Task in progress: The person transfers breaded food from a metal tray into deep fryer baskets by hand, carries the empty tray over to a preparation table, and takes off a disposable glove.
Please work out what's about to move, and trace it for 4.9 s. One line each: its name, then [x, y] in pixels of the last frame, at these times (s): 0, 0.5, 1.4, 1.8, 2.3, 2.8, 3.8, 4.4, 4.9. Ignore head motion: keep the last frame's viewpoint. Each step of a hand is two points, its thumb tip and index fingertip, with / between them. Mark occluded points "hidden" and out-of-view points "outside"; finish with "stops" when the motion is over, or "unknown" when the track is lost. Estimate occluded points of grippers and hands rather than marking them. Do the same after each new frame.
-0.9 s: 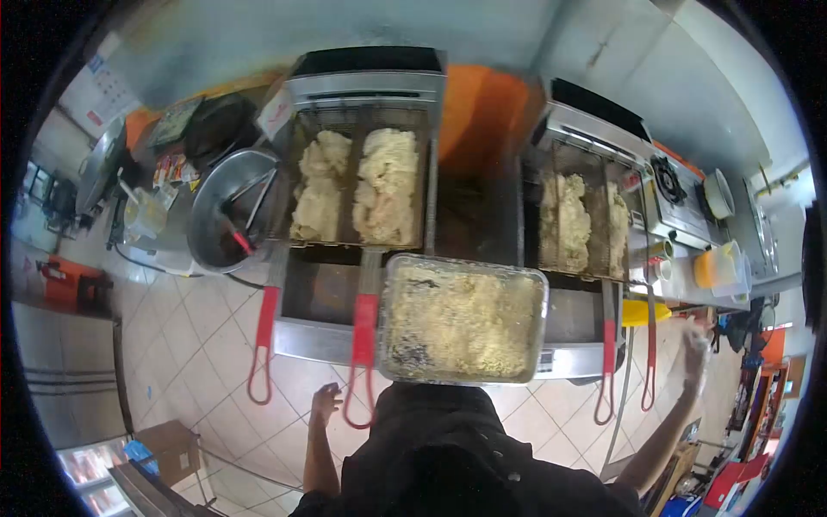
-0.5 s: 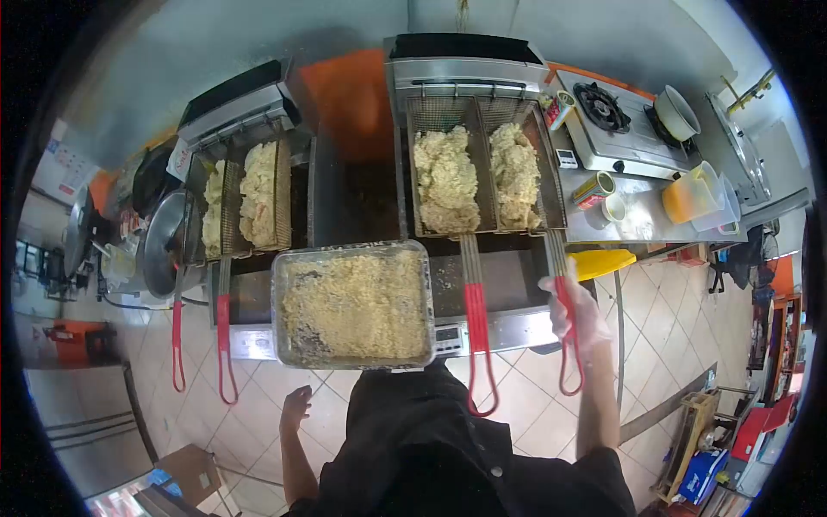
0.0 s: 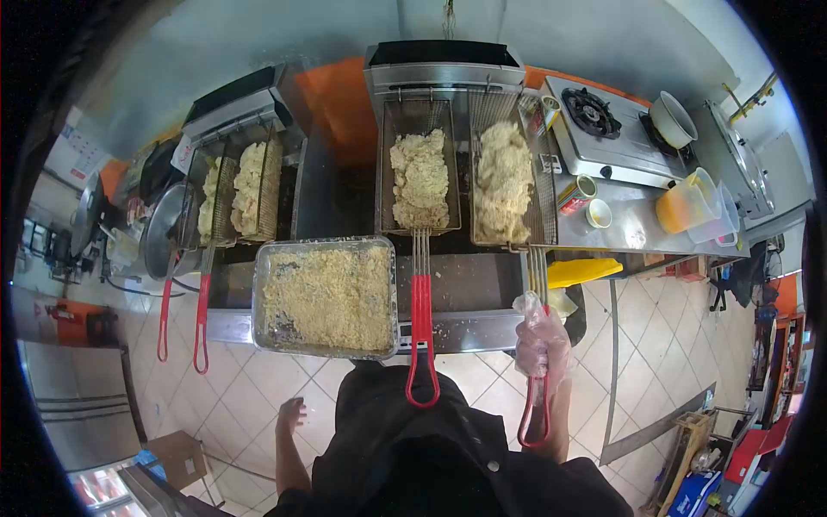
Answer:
metal tray of breading crumbs: [324, 299] [324, 299] [297, 308] [270, 367] [222, 399] [179, 400] [174, 383] [164, 375] [162, 383]
red-handled wire fryer basket: [507, 184] [480, 200] [474, 198] stops
red-handled wire fryer basket: [420, 174] [420, 174] [409, 189] [408, 209] stops
red-handled wire fryer basket: [252, 189] [252, 189] [252, 189] [252, 189] [252, 189] [244, 193] [264, 210] stops
red-handled wire fryer basket: [207, 198] [207, 198] [207, 198] [207, 198] [207, 198] [207, 198] [207, 198] [212, 202] [245, 223]
left hand: [300, 400]/[301, 399] [308, 396]/[315, 390] [300, 367]/[301, 361] [278, 418]/[276, 401] [230, 440]/[232, 430] [190, 438]/[193, 427] [182, 412]/[186, 402] [169, 406]/[173, 396] [170, 411]/[172, 401]
right hand: [531, 317]/[523, 305] [507, 261]/[508, 266] [408, 366]/[403, 342] [406, 294]/[396, 284] [240, 333]/[241, 340] [176, 287]/[173, 282] [230, 319]/[237, 317] [144, 322]/[146, 322] [165, 297]/[165, 294]

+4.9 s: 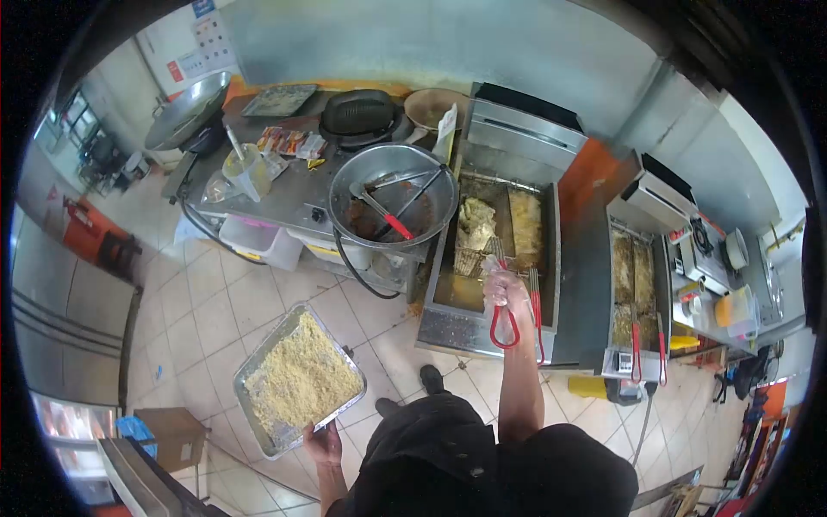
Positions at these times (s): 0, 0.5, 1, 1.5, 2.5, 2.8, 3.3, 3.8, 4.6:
metal tray of breading crumbs: [300, 379] [297, 388] [294, 387] [196, 457] [186, 479] stops
red-handled wire fryer basket: [477, 227] [499, 159] [499, 159] [499, 159] [499, 159] [499, 159] [499, 159] [499, 159] hidden
left hand: [311, 423]/[310, 408] [319, 424]/[317, 412] [337, 394]/[329, 390] [440, 412]/[438, 418] [295, 438]/[321, 460] [294, 439]/[305, 447] [396, 365]/[395, 364] [426, 360]/[423, 361] [219, 297]/[221, 301]
right hand: [494, 273]/[494, 268] [386, 339]/[379, 342] [325, 322]/[319, 325] [200, 362]/[192, 367] [191, 484]/[197, 492] [320, 474]/[336, 474] [411, 365]/[418, 368] [375, 358]/[383, 365] [231, 297]/[234, 306]

